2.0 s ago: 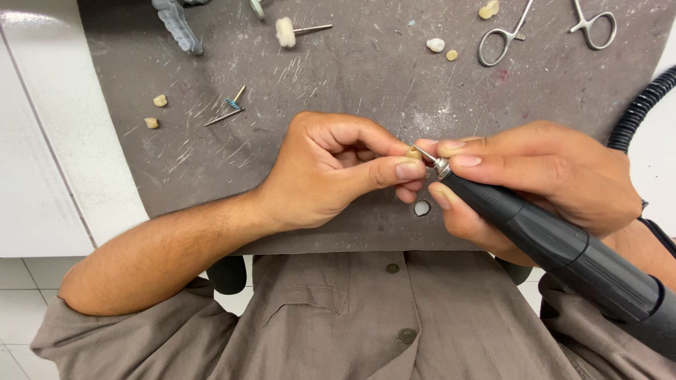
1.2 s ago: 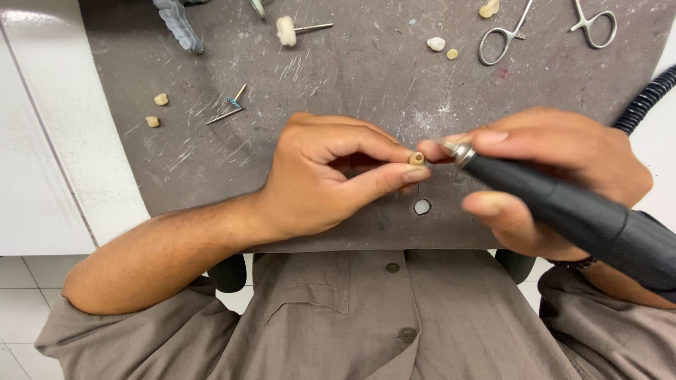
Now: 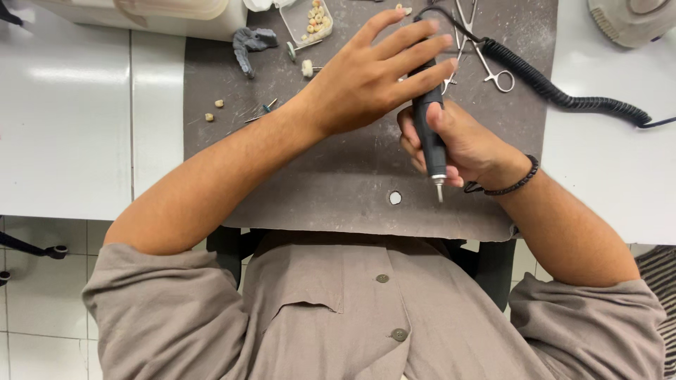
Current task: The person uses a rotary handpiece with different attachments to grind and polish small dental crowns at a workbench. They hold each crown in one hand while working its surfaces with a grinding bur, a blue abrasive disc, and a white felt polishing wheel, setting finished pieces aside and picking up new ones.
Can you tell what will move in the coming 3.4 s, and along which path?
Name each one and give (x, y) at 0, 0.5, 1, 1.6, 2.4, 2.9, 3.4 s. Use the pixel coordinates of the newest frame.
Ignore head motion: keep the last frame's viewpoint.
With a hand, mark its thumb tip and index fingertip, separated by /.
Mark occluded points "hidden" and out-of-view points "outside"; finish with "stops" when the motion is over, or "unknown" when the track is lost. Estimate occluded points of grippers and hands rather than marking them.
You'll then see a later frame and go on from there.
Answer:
black rotary handpiece: (428, 111) (550, 9) outside (550, 67) (511, 97) (470, 106) (499, 92)
left hand: (416, 76)/(449, 59) (502, 58)/outside outside (666, 19)/(621, 70) unknown
right hand: (439, 100)/(415, 136) outside outside (601, 27)/(514, 95) (543, 52)/(486, 105) (491, 81)/(463, 126) (524, 49)/(480, 95)

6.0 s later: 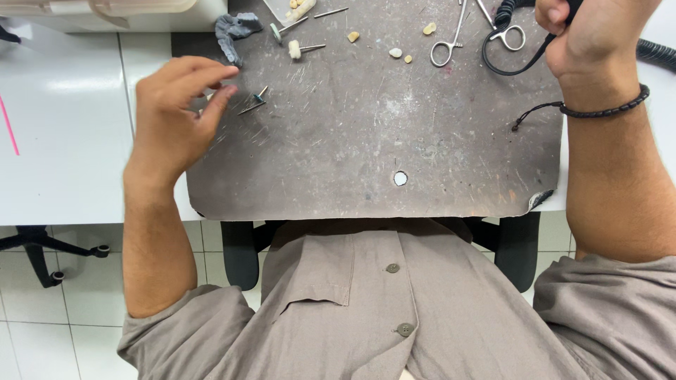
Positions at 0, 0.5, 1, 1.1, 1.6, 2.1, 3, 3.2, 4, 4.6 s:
black rotary handpiece: (571, 8) outside outside (457, 4) (431, 36) (427, 38) (427, 36) (427, 38) (428, 9) (380, 37)
blue abrasive disc on mandrel: (258, 99) (256, 19) (336, 9) (323, 3) (333, 15) (331, 16) (330, 13) (329, 17) outside outside
left hand: (229, 91)/(232, 70) (261, 33)/(255, 16) (326, 18)/outside (315, 4)/outside (315, 11)/(339, 11) (318, 13)/(339, 14) (320, 12)/(338, 10) (320, 14)/(337, 19) (347, 22)/outside (356, 26)/outside
right hand: outside/(581, 0) outside/(498, 8) (458, 21)/(475, 39) (447, 30)/(470, 39) (421, 57)/(444, 45) (417, 61)/(440, 46) (418, 59)/(439, 44) (417, 60)/(438, 45) (425, 28)/(438, 51) (397, 50)/(397, 88)

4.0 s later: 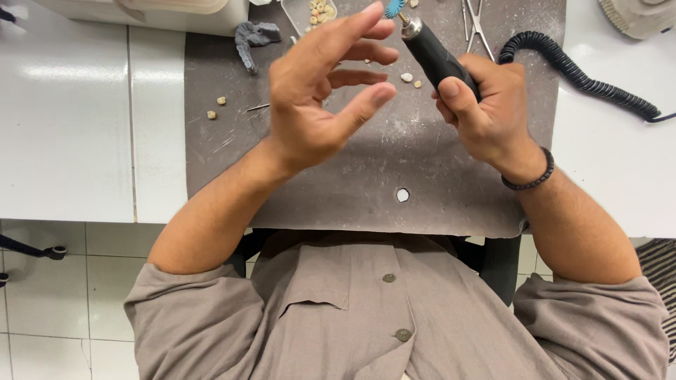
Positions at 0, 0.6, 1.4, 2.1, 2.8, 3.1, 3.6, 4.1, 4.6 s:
black rotary handpiece: (441, 69) (404, 91) (399, 95) (397, 97) (429, 115) (429, 110) (431, 108) (413, 114) (416, 113)
blue abrasive disc on mandrel: (394, 7) (361, 25) (358, 30) (362, 40) hidden hidden hidden (357, 64) (362, 80)
left hand: (383, 82)/(373, 24) (386, 83)/(359, 11) (380, 86)/(353, 13) (383, 90)/(362, 22) (364, 111)/(367, 107) (360, 105)/(361, 106) (359, 106)/(361, 105) (409, 137)/(427, 105) (419, 142)/(423, 102)
right hand: (441, 86)/(445, 101) (416, 102)/(407, 130) (412, 103)/(404, 134) (410, 108)/(402, 138) (431, 128)/(462, 130) (432, 128)/(464, 126) (434, 129)/(461, 118) (436, 118)/(425, 148) (398, 154)/(404, 115)

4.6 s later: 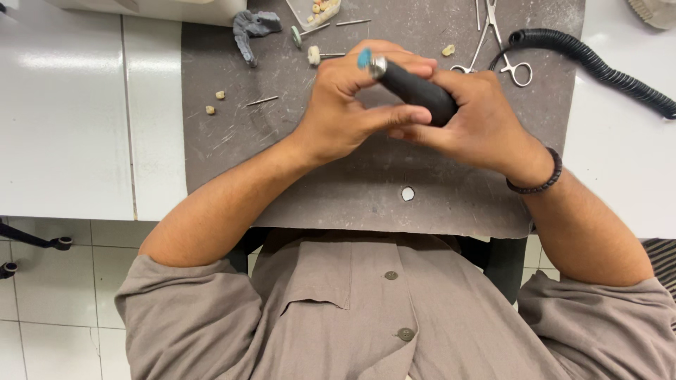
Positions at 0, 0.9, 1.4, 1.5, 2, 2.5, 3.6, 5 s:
black rotary handpiece: (420, 93) (495, 68) (494, 155) (494, 156) (502, 149) (479, 167) (473, 165) (488, 160)
small ivory dental crown: hidden hidden (434, 136) (437, 137) (438, 136) (447, 176) (448, 175) (451, 172)
blue abrasive disc on mandrel: (364, 58) (476, 26) (475, 157) (477, 157) (487, 145) (462, 178) (454, 176) (473, 172)
left hand: (423, 122)/(428, 79) (402, 85)/(405, 66) (420, 144)/(431, 129) (423, 148)/(436, 130) (425, 145)/(434, 131) (422, 185)/(434, 173) (424, 182)/(435, 177) (432, 180)/(434, 170)
right hand: (401, 136)/(407, 96) (474, 72)/(481, 56) (438, 144)/(450, 133) (436, 145)/(450, 134) (454, 155)/(469, 125) (419, 201)/(473, 167) (415, 197)/(468, 167) (425, 194)/(485, 156)

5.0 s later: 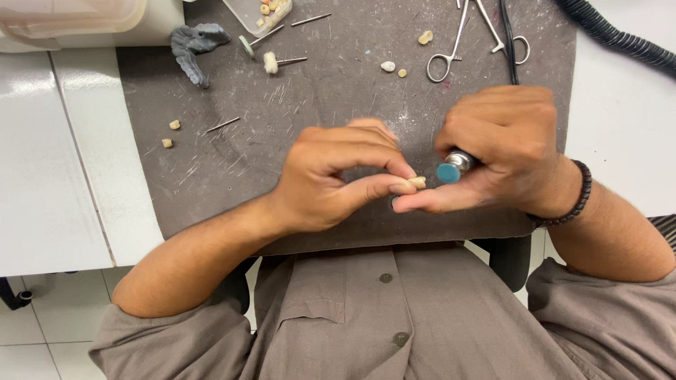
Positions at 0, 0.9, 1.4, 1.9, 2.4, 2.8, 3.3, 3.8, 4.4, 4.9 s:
black rotary handpiece: (464, 158) (451, 181) (449, 181) (444, 183) (447, 191) (448, 187) (446, 188) (444, 187) (438, 189) (438, 188)
small ivory dental crown: (417, 183) (413, 202) stops
blue abrasive disc on mandrel: (448, 173) (430, 200) (429, 202) (426, 202) (430, 210) (431, 205) (430, 207) (427, 206) (422, 206) (422, 206)
left hand: (401, 188)/(402, 176) (400, 200)/(408, 195) (399, 199)/(407, 192) (401, 202)/(409, 197) stops
right hand: (397, 202)/(460, 154) (386, 212)/(466, 179) (386, 212)/(460, 178) (389, 209)/(457, 177) (389, 211)/(461, 180) (390, 216)/(463, 180) (389, 213)/(461, 178) (387, 210)/(461, 180) (388, 208)/(454, 179) (387, 209)/(452, 178)

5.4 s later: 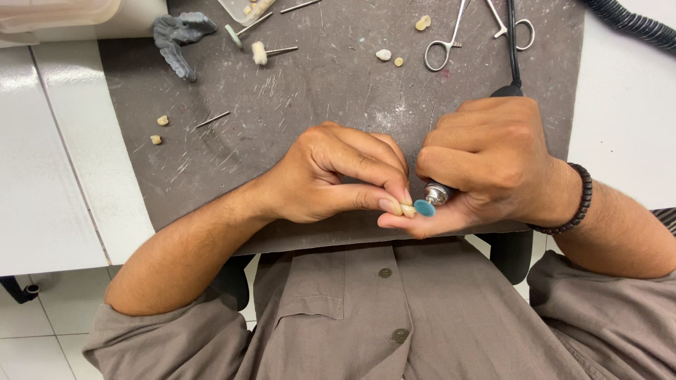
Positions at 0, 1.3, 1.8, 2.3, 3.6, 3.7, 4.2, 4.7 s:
black rotary handpiece: (440, 190) (443, 191) (442, 197) (488, 175) (467, 157) (456, 157) (448, 162) (458, 183)
small ivory dental crown: (408, 211) (410, 211) (411, 208) (405, 160) (411, 166) (415, 176) (415, 179) (421, 210)
blue abrasive disc on mandrel: (425, 208) (426, 210) (426, 217) (485, 209) (452, 175) (439, 173) (430, 177) (444, 203)
left hand: (392, 207)/(399, 202) (396, 209)/(400, 202) (397, 206)/(401, 200) (392, 169)/(395, 152) (398, 176)/(404, 153) (396, 185)/(407, 159) (400, 188)/(412, 162) (403, 211)/(417, 199)
right hand: (384, 215)/(455, 183) (385, 215)/(464, 182) (385, 209)/(458, 182) (403, 167)/(411, 141) (393, 190)/(455, 151) (388, 191)/(455, 151) (389, 189)/(455, 156) (389, 224)/(465, 171)

